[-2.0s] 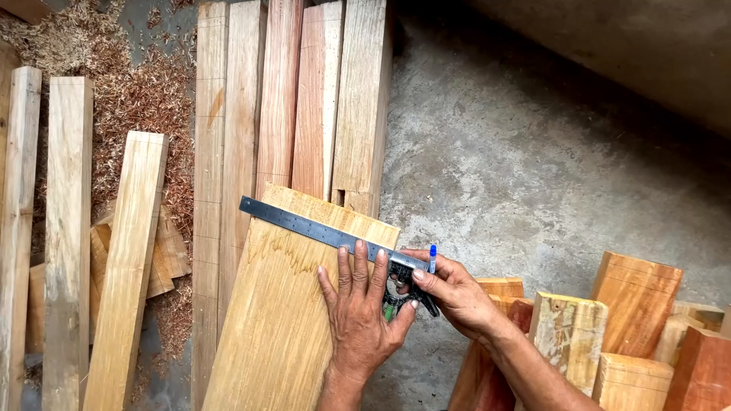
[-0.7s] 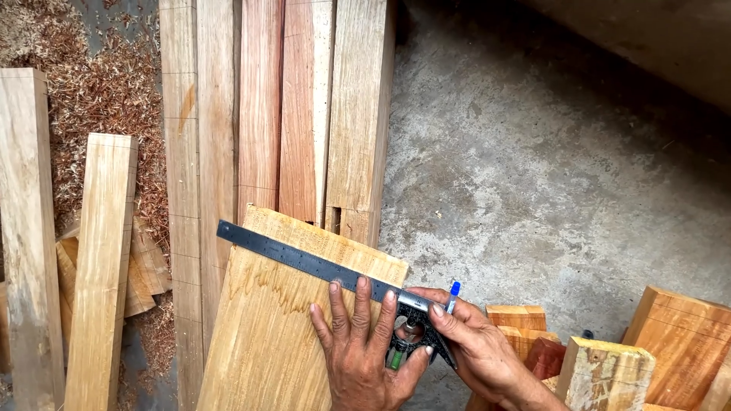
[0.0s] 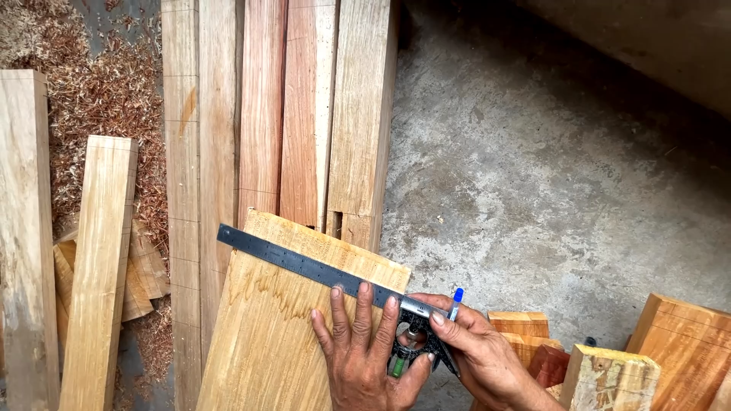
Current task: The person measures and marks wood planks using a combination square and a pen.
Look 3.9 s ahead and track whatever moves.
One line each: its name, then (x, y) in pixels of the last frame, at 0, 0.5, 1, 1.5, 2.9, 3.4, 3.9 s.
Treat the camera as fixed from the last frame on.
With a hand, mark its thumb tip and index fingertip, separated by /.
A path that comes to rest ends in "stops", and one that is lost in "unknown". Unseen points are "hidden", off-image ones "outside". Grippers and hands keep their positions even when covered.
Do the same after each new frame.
blue-capped pen: (455, 306) (470, 300) (476, 319) (498, 327) (307, 260) (461, 300) (196, 213)
left hand: (427, 354)/(392, 299) (431, 359)/(386, 299) (398, 347)/(333, 281) (343, 296)/(272, 260) (348, 291)/(271, 255) (348, 285)/(274, 250) (339, 293)/(264, 261)
right hand: (436, 317)/(409, 303) (454, 304)/(434, 294) (455, 327)/(446, 295) (461, 336)/(456, 305) (301, 279)/(288, 269) (449, 329)/(439, 307) (199, 238)/(210, 232)

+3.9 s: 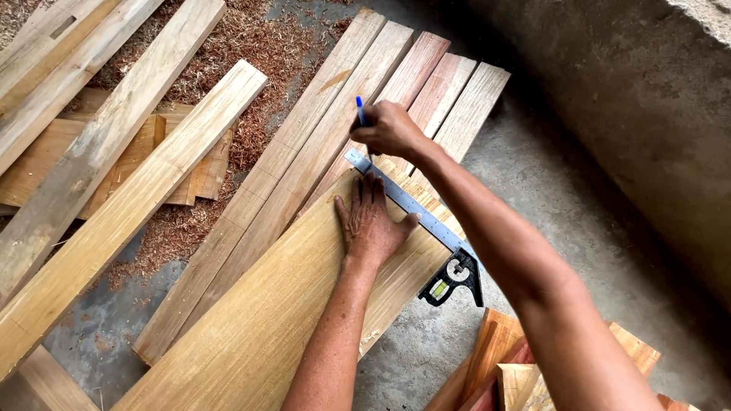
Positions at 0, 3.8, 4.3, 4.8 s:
black combination square with steel ruler: (436, 229) outside outside outside
blue-capped pen: (363, 120) hidden hidden outside
left hand: (418, 217)/(374, 175) outside unknown

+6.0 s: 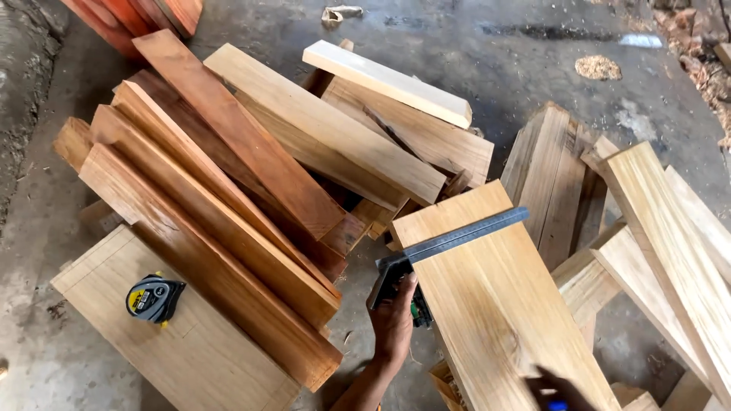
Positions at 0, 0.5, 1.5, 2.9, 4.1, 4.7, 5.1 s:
black combination square with steel ruler: (434, 245) (414, 241) (416, 231) (417, 256) (427, 269) (427, 276) (425, 270)
blue-capped pen: hidden (484, 360) (497, 335) (498, 380) (507, 406) outside outside
left hand: (410, 277)/(411, 291) (394, 280)/(398, 281) (393, 264)/(392, 263) (393, 288)/(391, 288) (402, 297)/(408, 312) (404, 305)/(409, 317) (402, 301)/(406, 312)

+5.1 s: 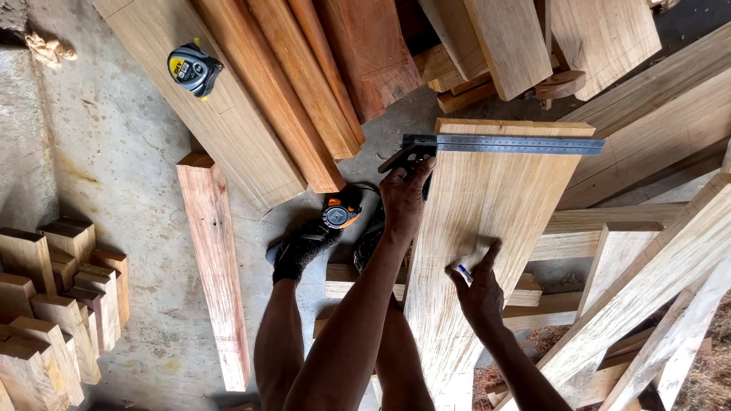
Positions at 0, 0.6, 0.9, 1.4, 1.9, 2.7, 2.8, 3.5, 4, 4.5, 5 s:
black combination square with steel ruler: (468, 143) (464, 135) (449, 126) (412, 134) (408, 158) (416, 232) (418, 242) (487, 222) (425, 134) (405, 122) (408, 122)
blue-capped pen: (466, 274) (530, 157) (493, 130) (454, 140) (553, 157) (488, 229) (488, 235) (504, 231) (426, 348) (407, 340) (405, 338)
left hand: (431, 164)/(429, 173) (429, 159)/(428, 159) (426, 151)/(423, 151) (389, 158)/(385, 155) (374, 182)/(372, 181) (377, 262)/(376, 252) (377, 281)/(376, 270) (476, 243)/(471, 214) (474, 126)/(454, 116) (477, 121)/(458, 109) (494, 120)/(465, 104)
right hand: (450, 273)/(504, 245) (492, 155)/(490, 142) (457, 131)/(461, 119) (426, 140)/(427, 131) (522, 153)/(522, 151) (472, 228)/(455, 227) (463, 237)/(455, 238) (479, 240)/(469, 231) (428, 356)/(432, 342) (405, 340)/(411, 330) (403, 341)/(409, 329)

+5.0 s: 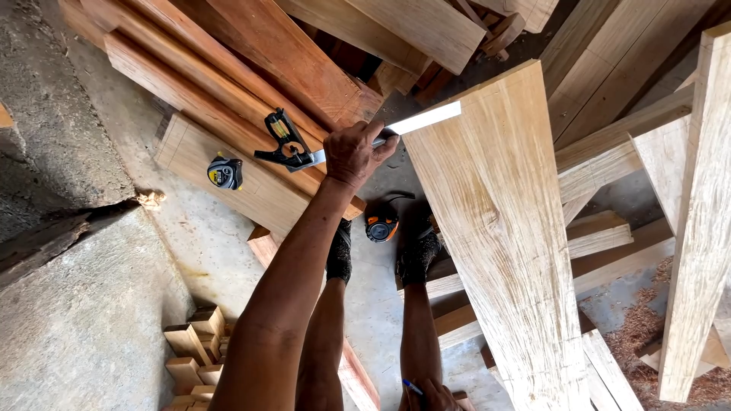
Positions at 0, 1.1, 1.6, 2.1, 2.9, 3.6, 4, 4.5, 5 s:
black combination square with steel ruler: (333, 151) (340, 161) (347, 161) (346, 160) (339, 206) (429, 177) (436, 181) (431, 180) (429, 181)
blue-capped pen: (413, 388) (461, 344) (495, 170) (487, 160) (472, 232) (475, 249) stops
left hand: (400, 135)/(378, 130) (402, 146)/(381, 143) (396, 152)/(372, 152) (396, 153)/(374, 152) (400, 210)/(375, 207) (400, 162)/(390, 145) (402, 164)/(390, 168) (406, 175)/(400, 172) (397, 173)/(393, 173)
right hand: (410, 390)/(417, 377) (453, 338)/(447, 332) (475, 152)/(477, 143) (468, 144)/(469, 135) (465, 204)/(465, 185) (450, 254)/(444, 250) (470, 257)/(476, 246) (468, 253)/(471, 246) (468, 251)/(471, 244)

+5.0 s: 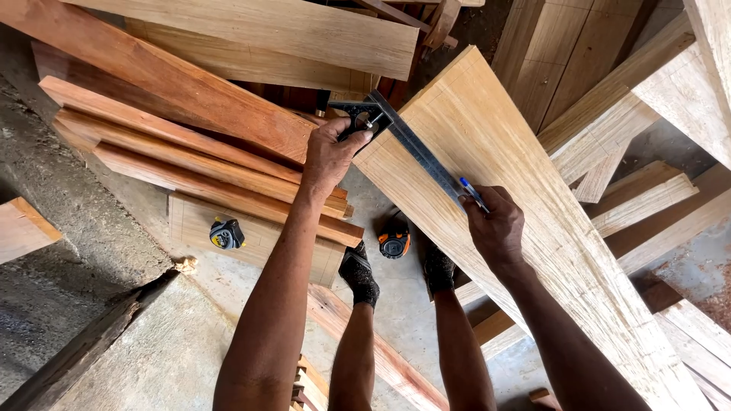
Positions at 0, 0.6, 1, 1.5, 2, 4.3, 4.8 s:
black combination square with steel ruler: (404, 135) (402, 143) (401, 145) (397, 147) (393, 146) hidden hidden
blue-capped pen: (474, 194) (462, 188) (458, 193) (435, 161) (435, 170) outside outside
right hand: (463, 196)/(465, 189) (446, 186)/(445, 185) (430, 184)/(432, 171) (414, 157)/(410, 147) (415, 163)/(411, 153) outside outside

